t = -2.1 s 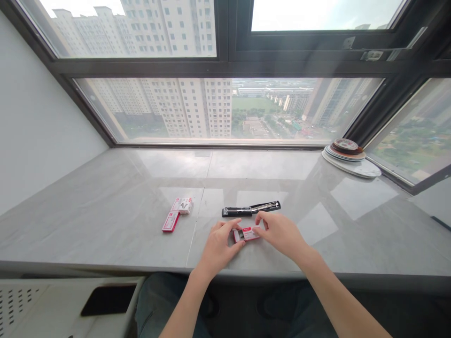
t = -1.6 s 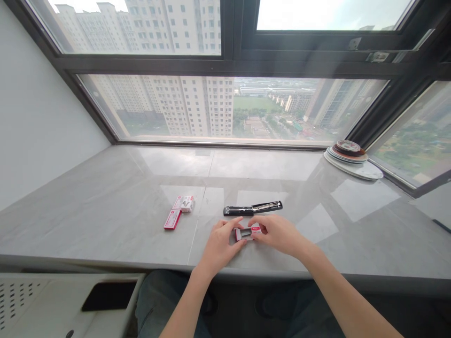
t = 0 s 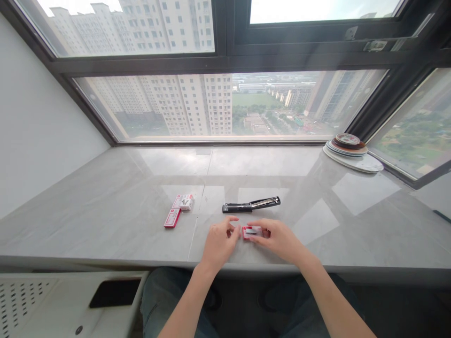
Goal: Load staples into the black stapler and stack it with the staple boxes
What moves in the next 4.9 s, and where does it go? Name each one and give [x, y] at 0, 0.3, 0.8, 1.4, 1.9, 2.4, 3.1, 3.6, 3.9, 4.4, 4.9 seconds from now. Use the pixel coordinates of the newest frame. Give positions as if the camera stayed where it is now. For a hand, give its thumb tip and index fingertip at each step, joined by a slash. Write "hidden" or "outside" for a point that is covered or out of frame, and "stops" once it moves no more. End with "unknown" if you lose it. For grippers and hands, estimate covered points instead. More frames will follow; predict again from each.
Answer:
black stapler: [251, 206] [251, 206] [255, 213] [256, 214] [246, 215] [250, 211] [255, 218] [249, 218] stops
pink staple box: [252, 232] [250, 233] [251, 233] [251, 233] [251, 233] [251, 233] [237, 226] [234, 228] stops
pink staple box: [172, 218] [172, 218] [172, 218] [172, 218] [172, 218] [172, 218] [172, 218] [185, 223] [193, 225] [238, 224] [239, 227]
left hand: [236, 225]/[238, 220] [231, 214]/[228, 205] [238, 224]/[236, 216] [237, 224]/[237, 216] [238, 224]/[237, 216] [229, 224]/[232, 214] [239, 238]/[240, 219] [197, 217]/[191, 216] [199, 232]/[195, 216] [244, 238]/[243, 218] [253, 247]/[245, 220]
right hand: [252, 237]/[250, 229] [250, 234]/[250, 234] [241, 218]/[239, 217] [260, 221]/[259, 223] [251, 213]/[252, 208] [254, 212]/[256, 211] [257, 216]/[255, 210] [248, 218]/[249, 212] [248, 218]/[249, 212] [248, 218]/[248, 213] [247, 220]/[247, 215]

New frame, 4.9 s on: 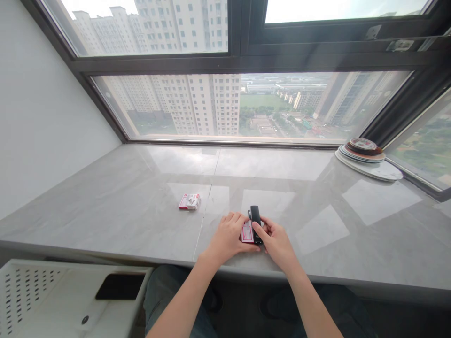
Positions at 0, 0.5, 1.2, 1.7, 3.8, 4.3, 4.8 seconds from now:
black stapler: [256, 223] [256, 224] [257, 223] [336, 211] stops
pink staple box: [247, 231] [326, 221] stops
pink staple box: [184, 201] [183, 201] [248, 230] [328, 216] stops
small white staple box: [194, 201] [194, 201] [194, 201] [194, 201] [316, 201] stops
left hand: [262, 253]/[254, 224] [185, 206]/[189, 194] [248, 242]/[256, 221] [202, 199]/[202, 195] [297, 214]/[295, 207] [245, 227]/[245, 209] [246, 233]/[246, 212]
right hand: [256, 223]/[256, 219] [256, 224]/[257, 220] [256, 223]/[257, 221] [261, 241]/[269, 223] [342, 223]/[342, 207] [266, 229]/[267, 211] [266, 229]/[266, 211]

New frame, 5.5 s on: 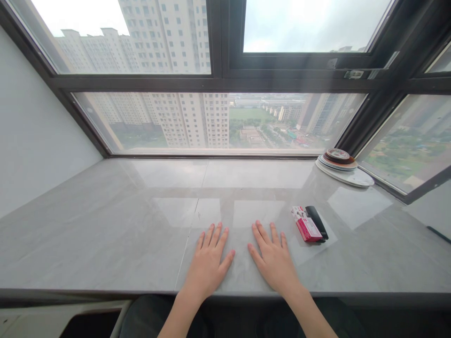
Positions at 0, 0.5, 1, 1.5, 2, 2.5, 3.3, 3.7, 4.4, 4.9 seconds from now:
black stapler: [317, 223] [317, 223] [317, 223] [317, 223] [299, 224] [285, 225] [254, 234] [255, 235] [255, 235] [247, 237]
pink staple box: [308, 237] [308, 237] [308, 237] [308, 237] [308, 237] [277, 241] [238, 241] [216, 241] [218, 240] [240, 261]
pink staple box: [309, 233] [309, 233] [309, 233] [309, 233] [309, 233] [277, 237] [219, 239] [198, 220] stops
pink staple box: [310, 227] [310, 227] [310, 227] [310, 227] [310, 227] [277, 230] [219, 232] [196, 215] [176, 241] [176, 241]
small white staple box: [299, 213] [299, 213] [299, 213] [299, 213] [299, 213] [272, 215] [220, 217] stops

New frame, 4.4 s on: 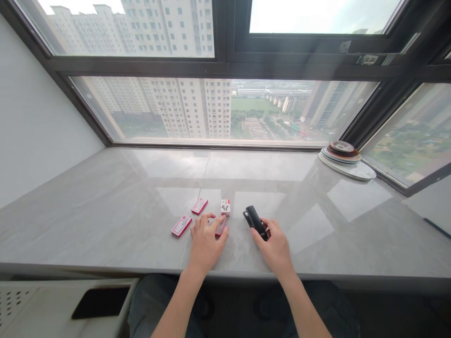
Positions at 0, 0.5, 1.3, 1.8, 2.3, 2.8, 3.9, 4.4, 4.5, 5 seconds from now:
black stapler: [256, 223] [249, 224] [251, 223] [251, 223] [252, 223] [250, 224] [237, 220] [235, 217] [234, 216] [239, 218]
pink staple box: [221, 226] [241, 245] [240, 243] [242, 240] [229, 241] [231, 241] [238, 241] [227, 241] [203, 238] [198, 224]
left hand: [224, 228]/[225, 217] [236, 253]/[239, 232] [231, 251]/[233, 239] [228, 250]/[230, 237] [228, 249]/[230, 234] [226, 247]/[228, 238] [233, 240]/[234, 230] [229, 243]/[230, 238] [207, 236]/[206, 233] [205, 225]/[202, 205]
right hand: [256, 229]/[259, 221] [250, 227]/[248, 214] [274, 225]/[270, 235] [255, 234]/[258, 239] [228, 225]/[229, 226] [237, 243]/[234, 246] [240, 220]/[243, 216] [236, 219]/[235, 213] [236, 219]/[235, 212] [240, 219]/[236, 211]

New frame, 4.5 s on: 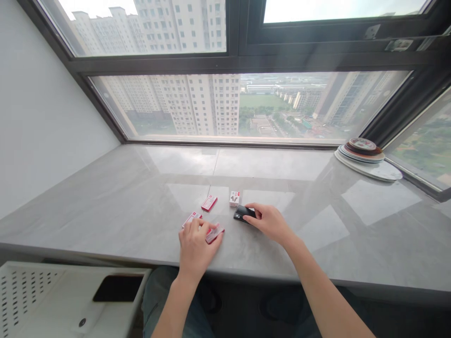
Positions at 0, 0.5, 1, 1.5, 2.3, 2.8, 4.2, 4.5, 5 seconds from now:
black stapler: [245, 214] [251, 216] [261, 219] [250, 215] [197, 205] stops
pink staple box: [214, 234] [208, 220] hidden hidden hidden hidden [188, 213] stops
pink staple box: [209, 203] [211, 201] [221, 198] hidden hidden hidden [186, 196] stops
small white staple box: [235, 198] [235, 198] [235, 198] [234, 201] [189, 196] stops
left hand: [218, 232]/[216, 229] [215, 221]/[212, 201] [234, 211]/[229, 195] [235, 210]/[238, 203] [187, 207]/[193, 198] [185, 205]/[191, 195] [242, 232]/[241, 213] stops
right hand: [247, 216]/[246, 210] [251, 216]/[247, 209] [260, 218]/[256, 217] [249, 216]/[248, 209] [194, 209]/[196, 202] [224, 213]/[229, 202] [251, 236]/[253, 215] unknown

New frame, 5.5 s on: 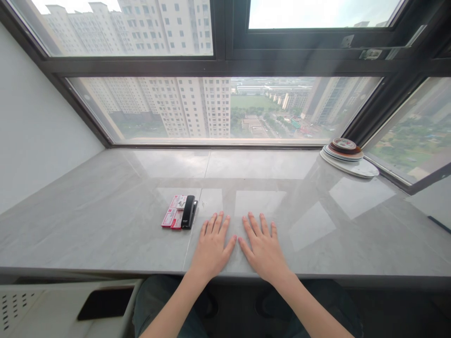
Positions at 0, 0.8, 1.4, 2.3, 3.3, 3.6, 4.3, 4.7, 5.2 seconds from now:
black stapler: [188, 212] [188, 212] [233, 210] [251, 209] stops
pink staple box: [177, 220] [177, 220] [177, 220] [177, 220] [244, 237] [251, 234] [244, 236] [251, 236] [248, 239]
left hand: [233, 237]/[232, 218] [228, 239]/[231, 218] [232, 240]/[233, 229] [217, 227]/[211, 212] [239, 243]/[242, 231] [238, 242]/[240, 227] [237, 243]/[239, 223] [236, 234]/[238, 226] [231, 219]/[227, 211]

